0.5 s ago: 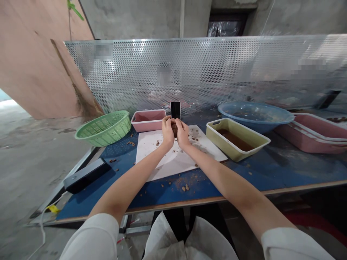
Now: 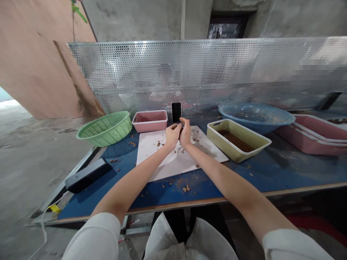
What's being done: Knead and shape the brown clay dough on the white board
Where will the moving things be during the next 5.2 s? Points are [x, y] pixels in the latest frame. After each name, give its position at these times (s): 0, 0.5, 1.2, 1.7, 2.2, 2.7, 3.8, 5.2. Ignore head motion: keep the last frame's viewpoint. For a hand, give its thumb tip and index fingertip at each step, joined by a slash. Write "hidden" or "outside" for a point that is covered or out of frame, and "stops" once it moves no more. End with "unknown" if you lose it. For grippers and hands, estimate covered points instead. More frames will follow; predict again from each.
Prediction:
brown clay dough lump: [179, 129] [179, 131] [181, 129] [175, 130] [179, 128] [181, 131] [162, 122] hidden
left hand: [181, 125]/[181, 130] [178, 126]/[178, 131] [170, 120]/[172, 119] [167, 123]/[170, 120] [174, 120]/[180, 119] [181, 128]/[180, 135] [159, 111]/[162, 117] unknown

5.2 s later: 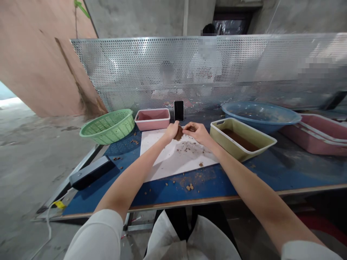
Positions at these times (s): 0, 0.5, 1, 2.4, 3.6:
brown clay dough lump: hidden [179, 136] [181, 135] [157, 116] [167, 125]
right hand: [182, 131]/[185, 131] [179, 136]/[181, 129] [180, 132]/[178, 127] [164, 144]/[164, 145] [171, 116]/[174, 116]

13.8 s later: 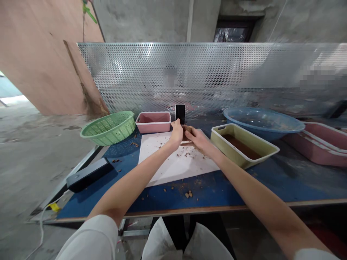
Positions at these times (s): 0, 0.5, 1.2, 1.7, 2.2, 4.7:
brown clay dough lump: [185, 134] [197, 136] [193, 138] [159, 147] [162, 138] [173, 137]
right hand: [184, 131]/[182, 128] [191, 140]/[194, 137] [192, 132]/[195, 139] [155, 142]/[157, 144] [161, 132]/[162, 142] [169, 133]/[170, 135]

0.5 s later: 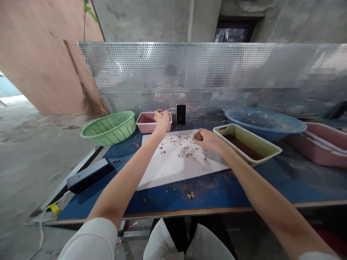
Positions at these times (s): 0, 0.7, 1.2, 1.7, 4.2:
brown clay dough lump: [198, 136] [194, 138] [160, 147] [163, 138] [174, 138]
right hand: [193, 140]/[196, 137] [194, 132]/[196, 140] [157, 143]/[158, 144] [163, 132]/[163, 142] [170, 133]/[171, 135]

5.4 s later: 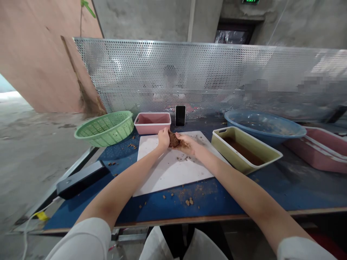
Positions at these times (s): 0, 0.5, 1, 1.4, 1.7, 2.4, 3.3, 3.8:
brown clay dough lump: [173, 139] [174, 139] [174, 138] [173, 140] [172, 137] [173, 134] [174, 134] [160, 129]
left hand: [167, 129]/[169, 135] [166, 129]/[168, 134] [169, 124]/[178, 132] [168, 126]/[178, 133] [167, 127]/[177, 126] [169, 123]/[173, 130] [172, 126]/[170, 130] [165, 132]/[160, 131]
right hand: [172, 134]/[171, 136] [174, 130]/[169, 135] [170, 134]/[169, 135] [167, 134]/[170, 137] [172, 128]/[171, 134] [170, 139]/[171, 128] [172, 136]/[172, 132] [188, 120]/[185, 132]

